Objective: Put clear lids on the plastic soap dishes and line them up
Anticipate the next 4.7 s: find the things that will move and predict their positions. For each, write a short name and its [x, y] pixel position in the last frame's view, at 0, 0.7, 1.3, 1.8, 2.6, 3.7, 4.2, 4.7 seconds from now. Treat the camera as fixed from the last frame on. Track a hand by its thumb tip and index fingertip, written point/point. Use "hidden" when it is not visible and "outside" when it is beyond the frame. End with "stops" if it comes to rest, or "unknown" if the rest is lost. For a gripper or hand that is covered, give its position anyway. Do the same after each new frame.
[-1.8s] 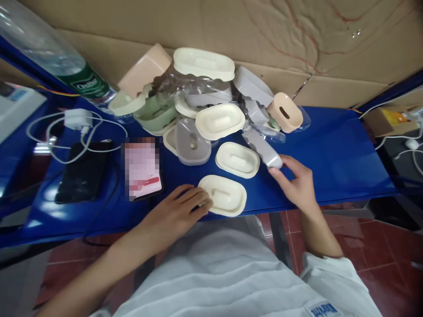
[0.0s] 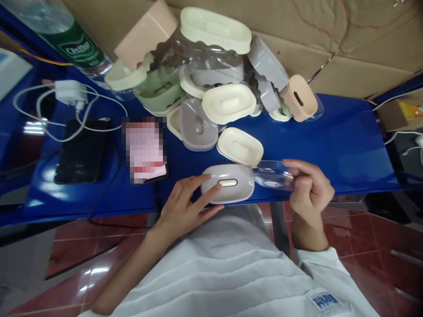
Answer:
cream soap dish base: [228, 183] hidden hidden hidden hidden [297, 152] stops
gray slotted soap dish: [228, 183] [219, 186] [221, 182] [222, 181] [302, 152] [306, 152] stops
clear lid with sticker: hidden [221, 184] [222, 180] [223, 179] [303, 149] [307, 149] stops
cream soap dish base: [240, 147] [240, 147] [240, 147] [240, 147] [240, 147] [232, 188] [219, 187] [227, 176]
gray slotted soap dish: [199, 125] [199, 125] [199, 125] [199, 125] [199, 125] [206, 141] [238, 172] [227, 174]
left hand: [219, 201]/[220, 185] [218, 200]/[218, 176] [217, 201]/[216, 172] [218, 202]/[217, 173] [213, 191]/[218, 179] [217, 200]/[215, 195] [216, 195]/[214, 191] [214, 193]/[217, 182]

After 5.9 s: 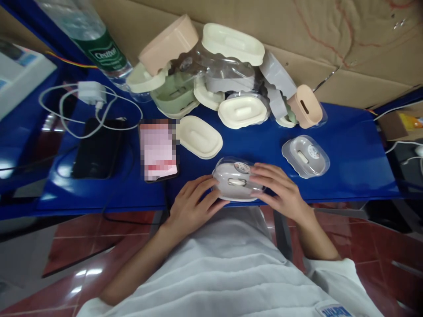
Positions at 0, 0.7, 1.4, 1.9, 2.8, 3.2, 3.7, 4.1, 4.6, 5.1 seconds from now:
cream soap dish base: [237, 182] hidden hidden hidden hidden hidden hidden [277, 142] stops
gray slotted soap dish: [236, 182] [238, 181] [268, 141] stops
clear lid with sticker: [238, 173] [242, 179] [273, 139] [278, 139] stops
cream soap dish base: [243, 111] [243, 111] [243, 111] [239, 118] [234, 126] [234, 126] [234, 126] [234, 128] [248, 162] [238, 193]
clear lid with sticker: hidden hidden hidden hidden [215, 62] [216, 76] [267, 141] [284, 176] [283, 176] [279, 171]
cream soap dish base: [200, 137] [200, 137] [200, 137] [218, 146] stops
left hand: [224, 198]/[222, 193] [225, 196]/[230, 178] [224, 190]/[230, 170] [229, 185]/[236, 169] [229, 185]/[233, 171] [227, 184]/[232, 169] [228, 175]/[233, 155] [231, 160]/[239, 142] [223, 189]/[246, 179] [225, 207]/[228, 206]
right hand: [254, 191]/[247, 179] [247, 205]/[243, 201] [270, 153]/[266, 136] [245, 132]/[235, 118] [228, 80]/[232, 46] [227, 100]/[225, 74] [273, 158]/[275, 137] [291, 192]/[303, 179] [286, 193]/[296, 178] [285, 188]/[288, 173]

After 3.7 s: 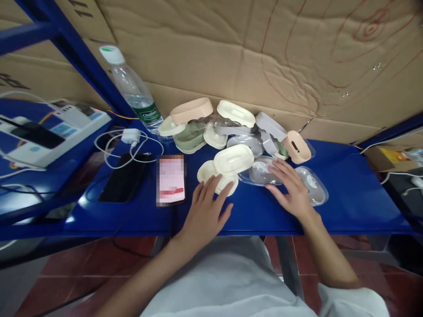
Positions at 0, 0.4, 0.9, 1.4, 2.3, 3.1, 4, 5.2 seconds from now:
cream soap dish base: [233, 159] [234, 162] [246, 191] [238, 221] [238, 214] [228, 211] [230, 211] hidden
gray slotted soap dish: [245, 144] [245, 144] [245, 144] [245, 144] [245, 144] [240, 149] [231, 210] [232, 214]
clear lid with sticker: [260, 173] [279, 205] [280, 204] [275, 200] [275, 201] [275, 201] [275, 201] [232, 210]
left hand: [228, 203]/[233, 184] [231, 189]/[238, 173] [223, 217]/[244, 207] [224, 236]/[228, 236] [226, 216]/[235, 197] [220, 226]/[221, 204] [221, 229]/[223, 206] [222, 229]/[218, 196]
right hand: [267, 187]/[266, 170] [289, 222]/[296, 207] [286, 223]/[292, 207] [284, 218]/[285, 201] [252, 234]/[247, 221] [241, 158]/[242, 157] [234, 232]/[222, 223] [239, 229]/[228, 217]

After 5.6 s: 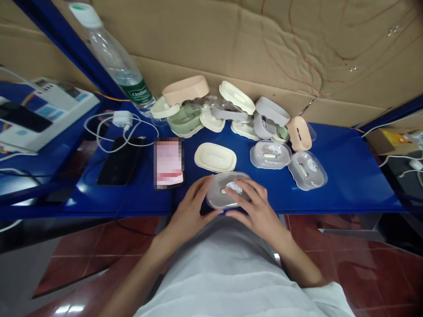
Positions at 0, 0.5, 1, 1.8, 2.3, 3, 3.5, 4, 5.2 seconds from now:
gray slotted soap dish: [228, 190] [238, 193] [312, 182] [339, 170] stops
clear lid with sticker: [230, 188] [240, 191] [312, 179] [341, 168] stops
cream soap dish base: [215, 158] [215, 158] [216, 158] [218, 171] [225, 180] [227, 183] stops
peach slotted soap dish: [299, 134] [299, 134] [299, 134] [301, 133] [305, 118] [226, 180] stops
left hand: [220, 208]/[214, 177] [221, 211]/[220, 182] [222, 195]/[226, 172] [213, 190]/[218, 179] [218, 197]/[227, 190] [221, 199]/[229, 188] [219, 198]/[226, 188] [220, 198]/[225, 188] [221, 196]/[216, 170]
right hand: [228, 211]/[225, 192] [242, 209]/[236, 193] [301, 199]/[330, 188] [302, 147]/[305, 140] [304, 144]/[304, 136] [241, 194]/[234, 183] [254, 134]/[257, 128] [260, 131]/[266, 129] [244, 194]/[241, 183]

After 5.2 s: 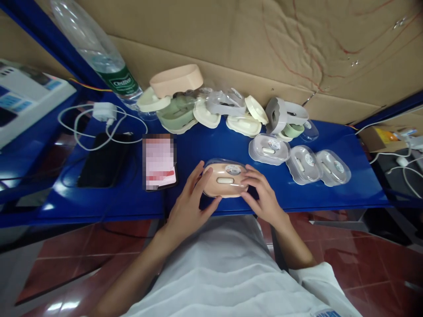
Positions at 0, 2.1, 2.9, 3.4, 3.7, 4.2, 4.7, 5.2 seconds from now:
peach slotted soap dish: [225, 180] [336, 143] stops
clear lid with sticker: [226, 173] [338, 141] stops
cream soap dish base: [256, 109] [256, 109] [252, 103] [264, 101] [229, 149] [236, 173] [233, 179] [232, 183]
clear lid with sticker: hidden hidden hidden [271, 104] [232, 177] [232, 190] [229, 180] [229, 179]
left hand: [218, 196]/[212, 169] [218, 197]/[221, 186] [218, 198]/[221, 191] [217, 197]/[220, 180] [223, 204]/[209, 182] [221, 203]/[222, 180] [219, 197]/[219, 176] [219, 196]/[217, 172]
right hand: [241, 193]/[238, 182] [335, 141]/[346, 146] [244, 109]/[240, 93] [271, 94]/[265, 87] [241, 162]/[236, 160] [252, 179]/[256, 166] [249, 208]/[243, 207] [236, 204]/[245, 170]

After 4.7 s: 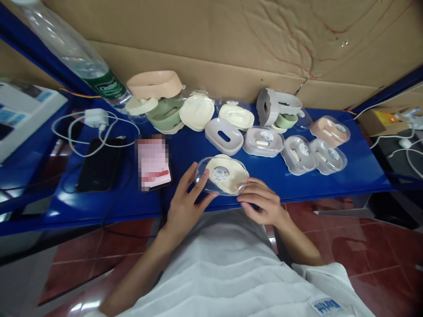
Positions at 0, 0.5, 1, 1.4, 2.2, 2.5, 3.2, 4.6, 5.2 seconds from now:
cream soap dish base: [227, 174] [226, 178] [225, 182] [226, 181] [227, 177] [226, 178] [224, 177] [210, 172] [218, 197]
clear lid with sticker: [221, 175] [222, 175] [226, 178] [227, 178] [229, 175] [229, 175] [226, 175] [226, 160] [226, 160]
gray slotted soap dish: [223, 136] [223, 136] [223, 136] [223, 136] [223, 136] [223, 136] [223, 136] [222, 123] [241, 184]
left hand: [214, 193]/[209, 172] [215, 192]/[209, 168] [216, 195]/[217, 171] [217, 196]/[219, 174] [215, 193]/[216, 174] [214, 193]/[217, 173] [213, 193]/[214, 174] [204, 187]/[205, 178] [208, 212]/[213, 208]
right hand: [243, 202]/[236, 200] [231, 199]/[237, 164] [231, 205]/[229, 172] [231, 200]/[231, 170] [231, 194]/[238, 164] [233, 197]/[238, 165] [231, 198]/[226, 173] [223, 130]/[224, 130] [257, 202]/[251, 195]

